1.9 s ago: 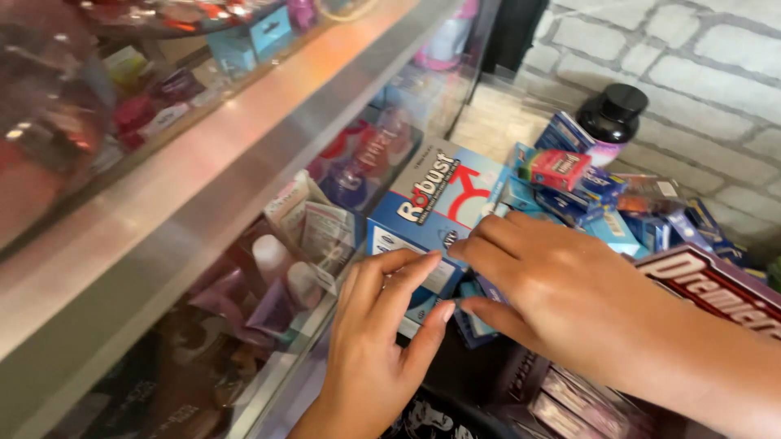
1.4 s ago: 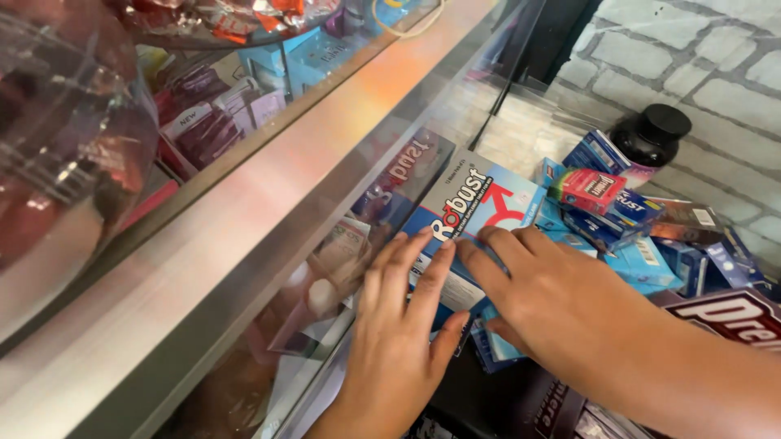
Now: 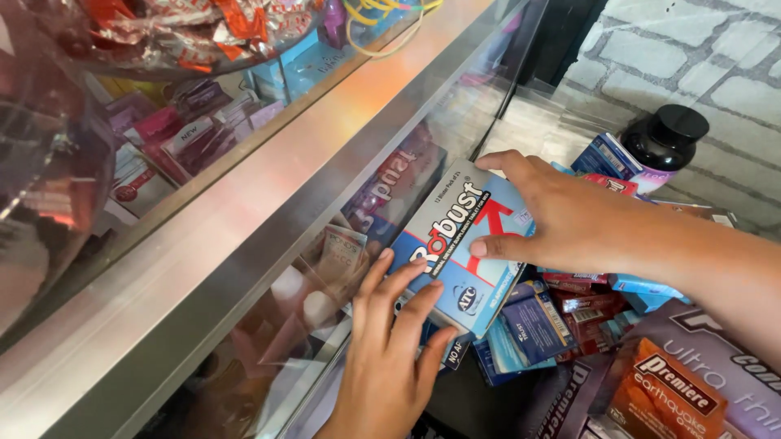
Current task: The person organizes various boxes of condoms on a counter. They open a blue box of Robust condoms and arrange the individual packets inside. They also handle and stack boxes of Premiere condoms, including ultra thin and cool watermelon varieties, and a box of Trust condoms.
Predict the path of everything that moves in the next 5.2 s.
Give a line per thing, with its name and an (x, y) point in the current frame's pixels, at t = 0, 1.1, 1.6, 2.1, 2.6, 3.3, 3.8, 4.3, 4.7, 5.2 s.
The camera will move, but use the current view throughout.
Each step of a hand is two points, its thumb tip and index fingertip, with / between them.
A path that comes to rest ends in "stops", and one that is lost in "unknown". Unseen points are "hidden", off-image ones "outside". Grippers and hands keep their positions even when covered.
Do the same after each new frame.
blue Robust carton: (464, 246) (447, 273) stops
left hand: (451, 331)/(437, 288) (445, 364)/(434, 324) (595, 396)/(619, 359) (633, 307)/(616, 256) (622, 313)/(597, 272) outside/(641, 355) outside/(593, 343) (577, 367)/(540, 296) (570, 354)/(530, 288) (568, 355)/(527, 291)
right hand: (469, 256)/(479, 161) (477, 274)/(476, 185) (573, 237)/(570, 190) (636, 243)/(625, 205) (630, 269)/(611, 243) (647, 369)/(663, 353) (639, 337)/(608, 296) (567, 272)/(530, 226) (557, 277)/(519, 226) (554, 272)/(531, 245)

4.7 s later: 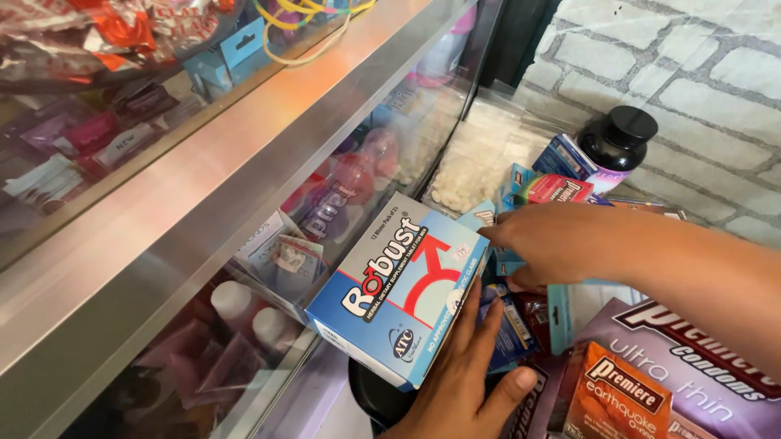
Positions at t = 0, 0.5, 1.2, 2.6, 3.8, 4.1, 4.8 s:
bunch of teal Robust packets: (592, 311) (592, 311) (532, 318) (567, 302) outside outside outside
left hand: (529, 373)/(493, 302) (529, 373)/(491, 304) (504, 359)/(508, 334) (550, 341)/(510, 271) outside/(489, 417) outside outside
right hand: (520, 289)/(482, 237) (515, 286)/(493, 257) (549, 328)/(554, 298) (612, 319)/(563, 273) outside/(604, 382) outside/(575, 425) outside

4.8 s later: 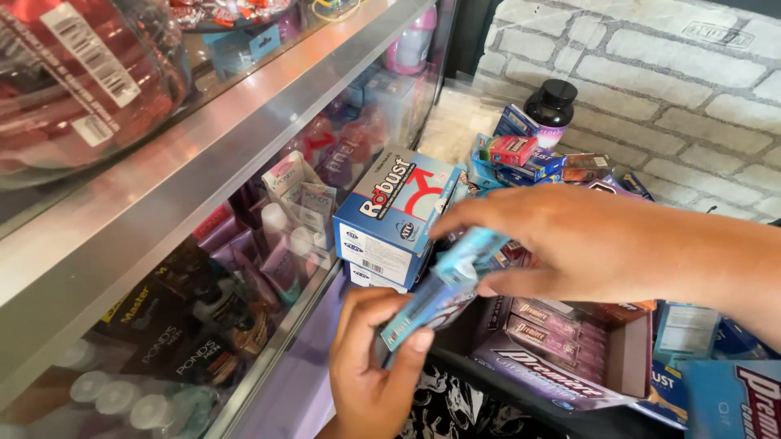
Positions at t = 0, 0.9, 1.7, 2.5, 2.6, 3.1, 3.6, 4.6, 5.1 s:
bunch of teal Robust packets: (442, 293) (377, 324) (351, 339) (374, 322) (373, 323) (378, 322) (405, 283) (420, 125) (415, 128)
left hand: (429, 332)/(411, 305) (320, 340)/(328, 283) (334, 375)/(319, 305) (350, 358)/(348, 343) (349, 356)/(350, 338) (357, 353)/(352, 318) (348, 321)/(347, 281) (411, 216)/(397, 172) (418, 222)/(394, 195)
right hand: (487, 294)/(436, 235) (380, 326)/(367, 283) (405, 350)/(343, 315) (393, 329)/(389, 283) (390, 337)/(384, 290) (399, 340)/(400, 296) (448, 242)/(409, 226) (446, 132)/(441, 102) (442, 137)/(452, 121)

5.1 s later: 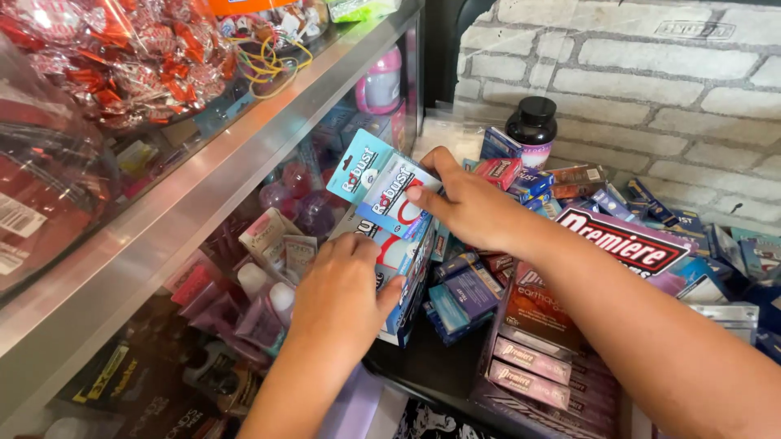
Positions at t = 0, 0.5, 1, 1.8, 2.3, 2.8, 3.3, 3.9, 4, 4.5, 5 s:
blue Robust carton: (388, 254) (389, 265) (384, 256) (386, 274) (387, 273) (388, 274) (382, 277) (398, 279) (402, 278) stops
bunch of teal Robust packets: (384, 185) (394, 201) (406, 168) (419, 160) (394, 174) (396, 182) (394, 187) (393, 203) (393, 204) (397, 198) (400, 187)
single teal Robust packet: hidden hidden hidden (393, 264) (393, 264) (393, 264) (393, 264) (410, 266) (413, 265) (391, 254) (383, 247)
left hand: (398, 282)/(371, 255) (401, 300)/(376, 264) (399, 292)/(380, 259) (320, 235)/(328, 210) (357, 247)/(352, 231) (368, 243)/(350, 255) (374, 276)/(351, 254) (400, 290)/(375, 247) (397, 290)/(375, 246) (379, 272)/(369, 238) (369, 248)/(370, 242)
right hand: (411, 193)/(423, 173) (419, 205)/(434, 191) (432, 187)/(449, 175) (429, 205)/(419, 185) (420, 212)/(423, 187) (421, 210)/(433, 186) (420, 213)/(433, 186) (422, 225)/(429, 196) (421, 227)/(429, 198) (429, 214)/(433, 185) (433, 207)/(441, 181)

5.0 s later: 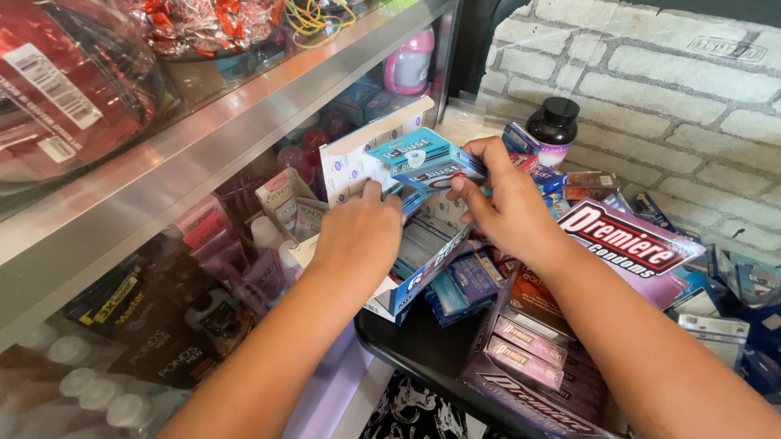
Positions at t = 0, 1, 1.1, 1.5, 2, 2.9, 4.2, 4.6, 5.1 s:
blue Robust carton: (412, 250) (412, 250) (412, 250) (412, 250) (416, 256) (393, 254) (387, 261) stops
bunch of teal Robust packets: (425, 160) (425, 157) (425, 157) (422, 159) (426, 158) (415, 174) (376, 206) stops
single teal Robust packet: (411, 201) (396, 198) (395, 198) (396, 200) (397, 198) (378, 206) hidden hidden hidden
left hand: (385, 217)/(387, 212) (387, 251)/(387, 248) (385, 248)/(387, 246) (393, 255)/(393, 247) (403, 260)/(399, 228) (365, 221)/(366, 217) (370, 242)/(344, 205) (364, 246)/(354, 220) (354, 250)/(362, 226)
right hand: (455, 183)/(466, 159) (453, 181)/(465, 159) (453, 180)/(465, 160) (451, 183)/(462, 161) (454, 184)/(465, 165) (443, 203)/(461, 178) (417, 257)/(398, 204) (409, 271)/(389, 230) (405, 272)/(384, 236)

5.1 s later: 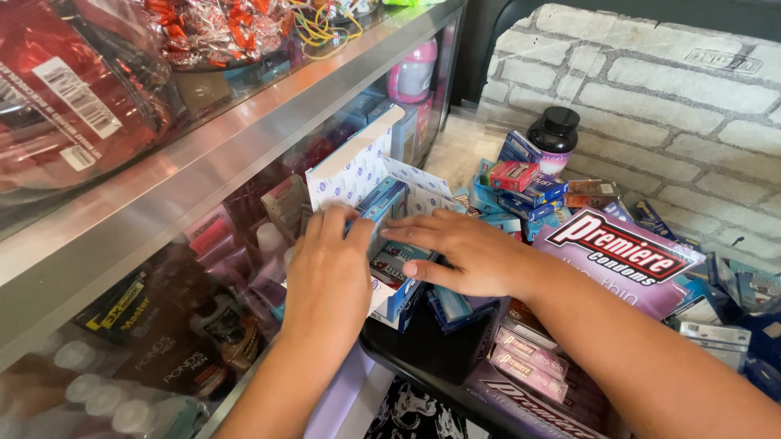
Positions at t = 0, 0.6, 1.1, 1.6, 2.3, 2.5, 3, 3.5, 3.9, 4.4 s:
orange Premiere condom pack: hidden hidden hidden hidden hidden hidden hidden (454, 300) (424, 359) (355, 402)
left hand: (358, 249)/(365, 225) (363, 260)/(377, 246) (355, 254)/(369, 231) (368, 264)/(375, 243) (353, 260)/(365, 239) (355, 265)/(363, 250) (355, 270)/(360, 256) (355, 277)/(364, 259) stops
right hand: (407, 270)/(386, 236) (418, 255)/(395, 220) (414, 259)/(398, 224) (414, 258)/(404, 219) (415, 255)/(400, 209) (416, 259)/(397, 221) (423, 248)/(417, 243) (411, 283)/(434, 265) (404, 286)/(430, 266) (392, 281)/(421, 262)

